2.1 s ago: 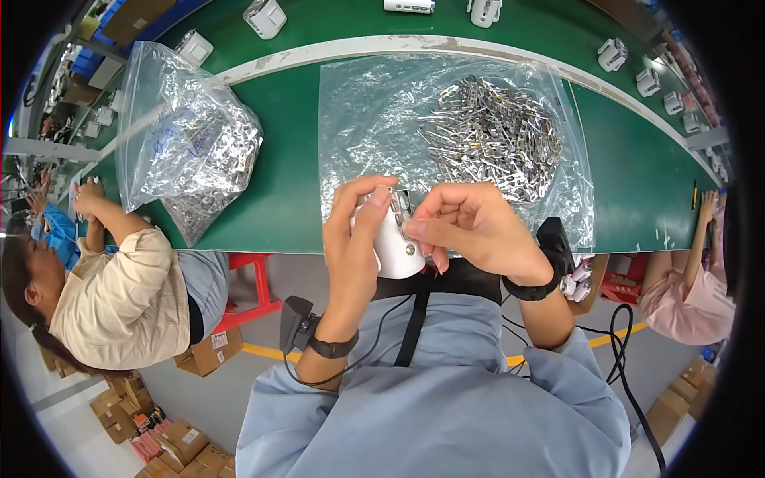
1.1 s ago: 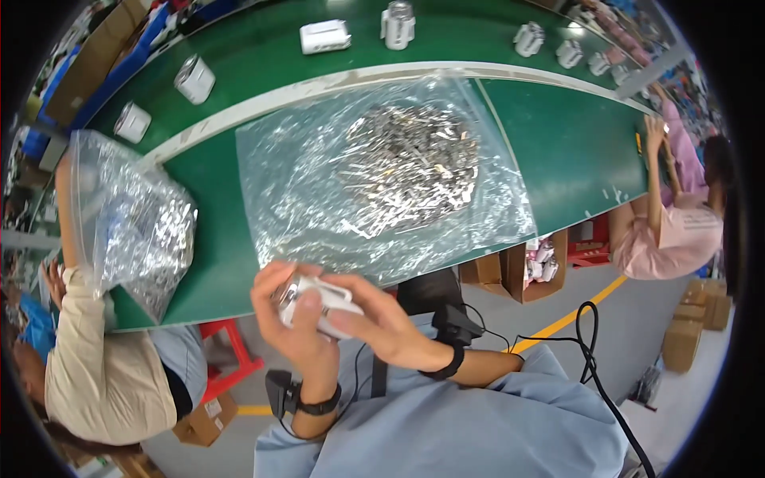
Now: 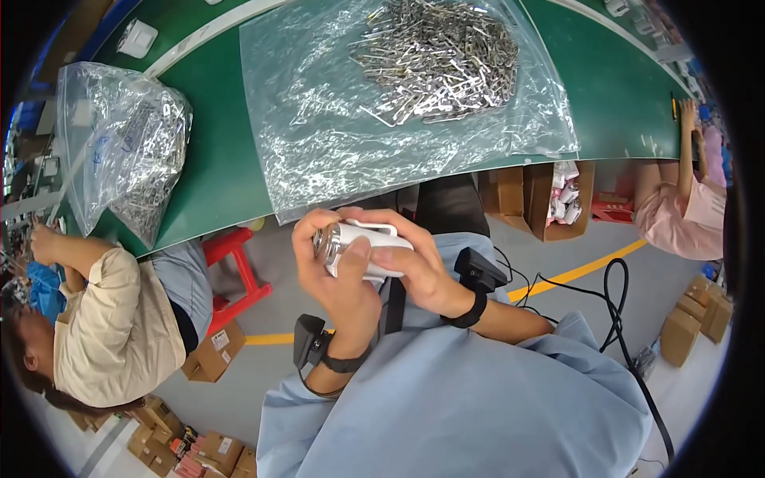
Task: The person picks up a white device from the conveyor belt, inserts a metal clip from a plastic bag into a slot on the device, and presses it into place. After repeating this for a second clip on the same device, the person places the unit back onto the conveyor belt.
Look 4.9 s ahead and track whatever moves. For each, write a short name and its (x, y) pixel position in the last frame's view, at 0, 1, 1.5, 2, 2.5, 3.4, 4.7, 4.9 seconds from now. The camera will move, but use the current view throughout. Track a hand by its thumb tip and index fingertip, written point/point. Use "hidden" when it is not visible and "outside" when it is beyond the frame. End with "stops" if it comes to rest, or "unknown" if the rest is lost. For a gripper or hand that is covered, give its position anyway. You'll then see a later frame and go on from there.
white device: (361, 250) (409, 252) outside outside stops
white device: outside outside outside outside (345, 126) (329, 124) (357, 245) (361, 225)
metal clip: hidden hidden hidden hidden (434, 21) (382, 125) hidden hidden
left hand: (359, 241)/(333, 215) (370, 222)/(321, 169) (319, 261)/(328, 228) (442, 203)/(438, 148) (350, 112)/(347, 80) (349, 105)/(345, 89) (357, 235)/(304, 200) (366, 218)/(308, 181)
right hand: (381, 248)/(353, 219) (426, 209)/(371, 234) outside outside (442, 17)/(452, 17) (391, 134)/(395, 140) (380, 212)/(349, 227) (379, 198)/(350, 222)

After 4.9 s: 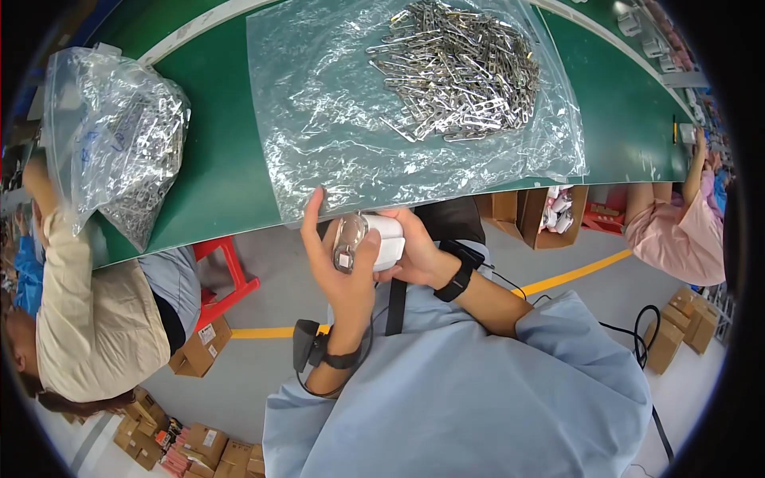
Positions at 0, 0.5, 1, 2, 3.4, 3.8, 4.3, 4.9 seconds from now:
white device: (368, 243) (374, 237) outside outside stops
white device: outside outside outside (363, 178) (370, 185) (369, 198) (340, 194) (364, 260)
metal clip: hidden hidden hidden (456, 10) (398, 159) (386, 183) hidden hidden
left hand: (372, 234)/(311, 191) (368, 236)/(321, 190) (306, 264)/(314, 216) (345, 230)/(367, 137) (340, 159)/(340, 132) (381, 164)/(362, 132) (358, 177)/(311, 130) (380, 250)/(319, 201)
right hand: (382, 209)/(351, 232) (383, 212)/(351, 243) outside (456, 38)/(456, 18) (406, 168)/(414, 173) (391, 193)/(440, 184) (369, 228)/(366, 169) (399, 239)/(362, 206)

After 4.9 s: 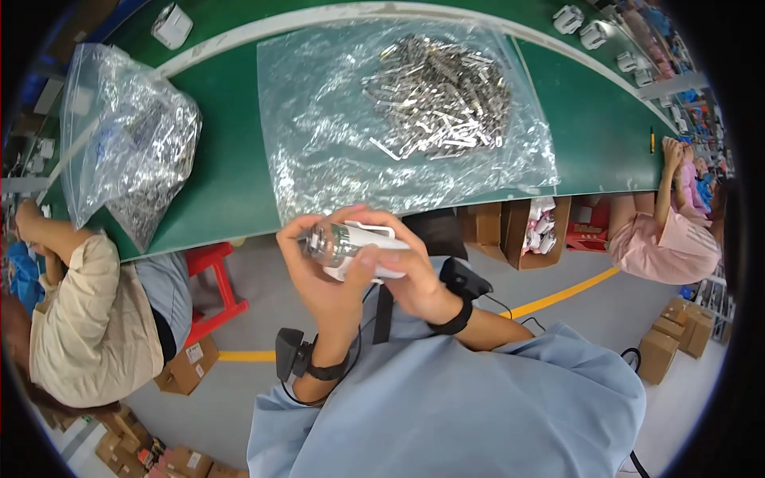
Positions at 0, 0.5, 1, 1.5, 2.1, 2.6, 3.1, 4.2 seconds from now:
white device: (355, 249) (356, 253) (405, 273) outside outside stops
white device: outside outside outside outside (354, 151) (313, 213) (327, 217) (359, 210)
metal clip: hidden hidden hidden hidden hidden (406, 53) (396, 103) (371, 194)
left hand: (369, 251)/(316, 210) (369, 242)/(328, 206) (351, 247)/(333, 195) (300, 278)/(307, 240) (387, 159)/(334, 98) (337, 206)/(318, 163) (328, 203)/(364, 150) (352, 180)/(348, 163)
right hand: (385, 244)/(352, 218) (363, 225)/(337, 238) (437, 235)/(369, 221) outside (368, 105)/(350, 73) (407, 52)/(425, 57) (397, 99)/(406, 101) (376, 214)/(405, 208)

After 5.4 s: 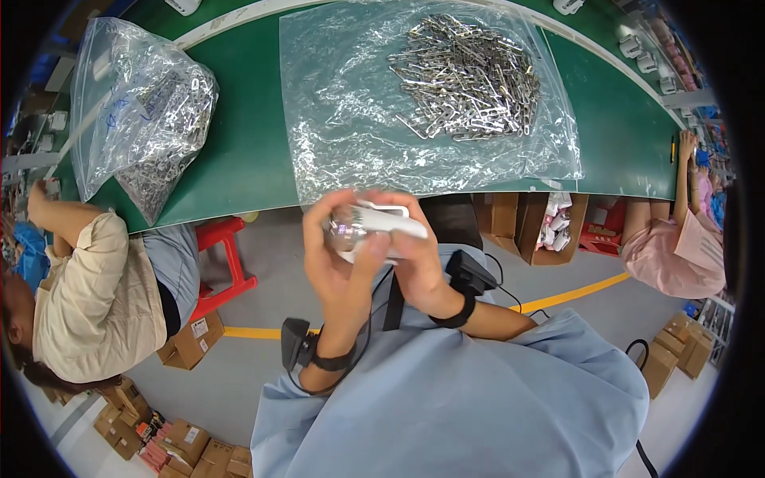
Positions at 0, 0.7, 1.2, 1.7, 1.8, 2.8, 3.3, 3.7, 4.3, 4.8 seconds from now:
white device: (371, 232) (377, 233) outside stops
white device: outside outside outside outside outside (360, 163) (366, 172) (375, 165) (370, 167) (375, 172)
metal clip: hidden hidden hidden hidden hidden (408, 132) (388, 144) (401, 137) (402, 149) (411, 166)
left hand: (381, 241)/(336, 189) (387, 218)/(344, 180) (337, 222)/(346, 187) (363, 258)/(371, 191) (392, 227)/(387, 151) (327, 134)/(355, 112) (362, 139)/(341, 120) (365, 137)/(343, 121) (376, 145)/(330, 124) (383, 149)/(335, 124)
right hand: (406, 225)/(379, 198) (386, 200)/(361, 224) outside outside outside (418, 130)/(403, 116) (397, 163)/(386, 114) (408, 157)/(405, 129) (413, 163)/(418, 149) (416, 179)/(421, 175)

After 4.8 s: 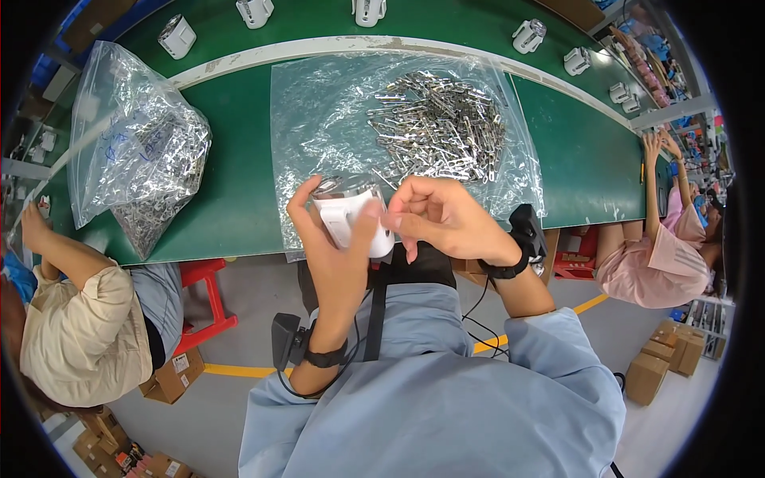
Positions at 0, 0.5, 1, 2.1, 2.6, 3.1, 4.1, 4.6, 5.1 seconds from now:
white device: (355, 222) (346, 235) (347, 282) (475, 47) (473, 11) stops
white device: (369, 11) (369, 11) (369, 11) (369, 11) (418, 2) (328, 183) (335, 208) (338, 219) (335, 236)
metal clip: hidden hidden hidden hidden hidden hidden (348, 184) (353, 205) hidden
left hand: (361, 201)/(319, 176) (352, 221)/(311, 197) (354, 280)/(294, 247) (332, 255)/(323, 216) (323, 302)/(335, 250) (340, 190)/(341, 150) (322, 184)/(325, 165) (336, 183)/(332, 170) (343, 227)/(306, 202)
right hand: (390, 227)/(395, 223) (364, 257)/(356, 215) (372, 279)/(350, 253) (482, 68)/(481, 32) (413, 14)/outside (371, 95)/(366, 79) (351, 192)/(363, 190) (351, 215)/(375, 199) (350, 249)/(344, 212)

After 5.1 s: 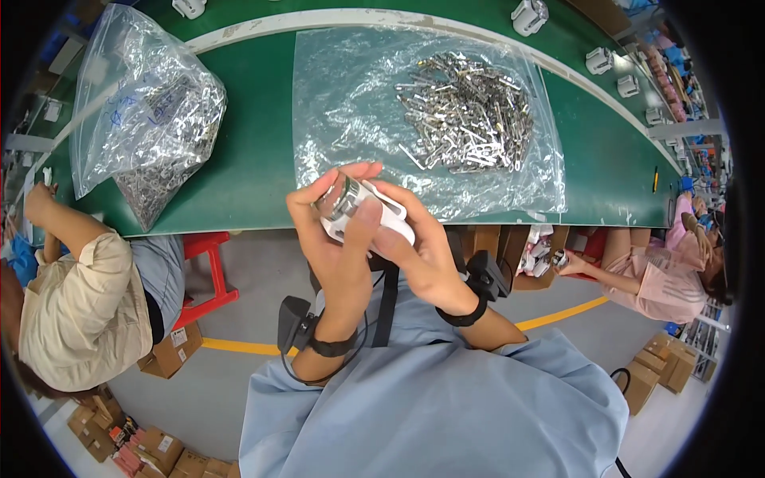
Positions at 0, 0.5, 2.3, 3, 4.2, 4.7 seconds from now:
white device: (365, 213) (364, 257) (516, 6) (474, 311) outside outside
left hand: (373, 205)/(334, 175) (373, 249)/(330, 205) (325, 194)/(330, 158) (416, 177)/(468, 222) (238, 234)/(284, 216) (403, 164)/(377, 105)
right hand: (379, 228)/(373, 188) (377, 229)/(349, 251) (488, 42)/outside (580, 263)/(437, 254) (499, 4)/outside outside

